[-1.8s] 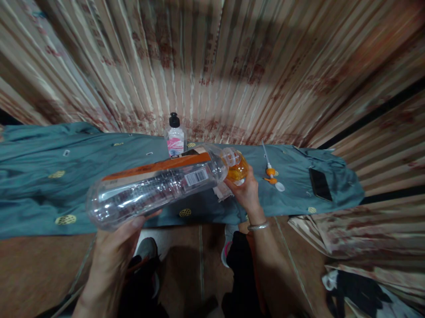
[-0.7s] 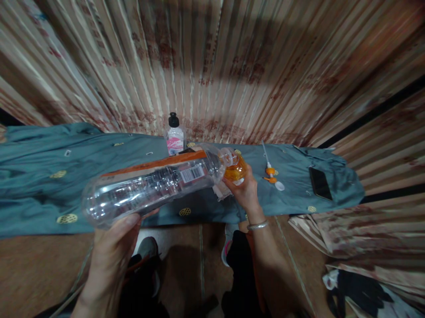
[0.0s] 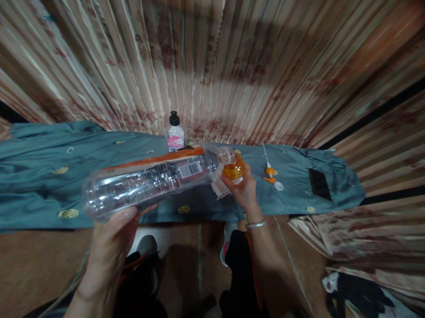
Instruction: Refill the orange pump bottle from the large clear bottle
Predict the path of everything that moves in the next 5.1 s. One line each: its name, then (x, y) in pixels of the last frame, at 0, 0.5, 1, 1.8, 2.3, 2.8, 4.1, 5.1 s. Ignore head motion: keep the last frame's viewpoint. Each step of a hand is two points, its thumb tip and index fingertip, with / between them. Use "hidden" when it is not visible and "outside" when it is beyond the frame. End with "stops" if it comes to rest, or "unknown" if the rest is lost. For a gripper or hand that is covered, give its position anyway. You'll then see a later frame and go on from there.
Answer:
left hand: (139, 199)/(127, 172) (136, 202)/(124, 178) (135, 202)/(126, 179) (138, 201)/(126, 177) (138, 200)/(122, 172) (138, 200)/(116, 166) (139, 201)/(112, 166) (138, 202)/(116, 171)

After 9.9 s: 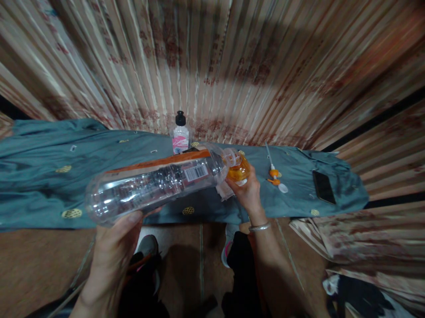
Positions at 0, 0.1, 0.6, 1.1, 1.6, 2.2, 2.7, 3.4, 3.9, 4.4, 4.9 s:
left hand: (144, 204)/(123, 174) (143, 204)/(123, 173) (143, 202)/(121, 172) (144, 204)/(114, 170) (144, 205)/(113, 169) (144, 205)/(111, 170) (143, 205)/(111, 169) (143, 205)/(111, 170) (145, 204)/(111, 170) (144, 205)/(112, 171) (146, 205)/(115, 170)

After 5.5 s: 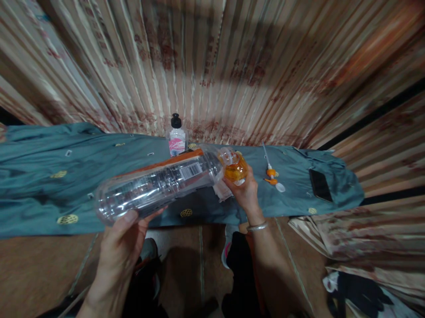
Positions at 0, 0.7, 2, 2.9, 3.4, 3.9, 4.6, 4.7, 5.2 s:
left hand: (141, 204)/(131, 176) (143, 203)/(124, 173) (143, 204)/(122, 175) stops

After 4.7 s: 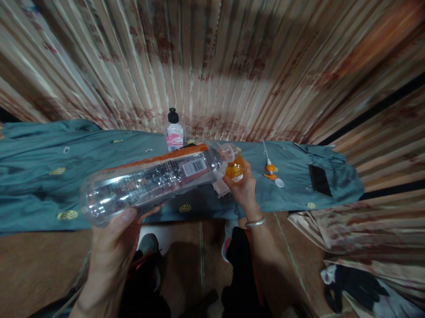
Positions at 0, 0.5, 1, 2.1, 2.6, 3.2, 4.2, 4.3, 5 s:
left hand: (137, 199)/(113, 168) (140, 199)/(115, 169) (137, 197)/(121, 173) (137, 197)/(129, 181) (136, 197)/(127, 179) (141, 198)/(128, 179) (142, 197)/(127, 174) (140, 197)/(121, 171) (137, 197)/(117, 170)

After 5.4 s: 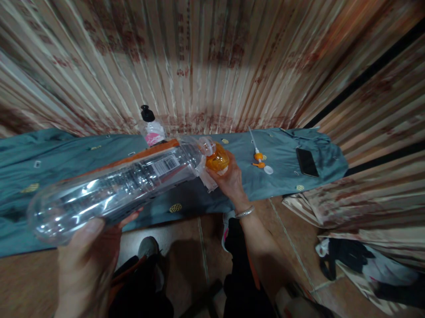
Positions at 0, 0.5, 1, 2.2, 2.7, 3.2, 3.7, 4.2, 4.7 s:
left hand: (106, 208)/(92, 185) (108, 206)/(79, 179) (110, 206)/(92, 185) (108, 208)/(72, 175) (108, 210)/(76, 177) (107, 210)/(72, 178) (107, 209)/(78, 178) (108, 209)/(72, 176) (106, 211)/(70, 178)

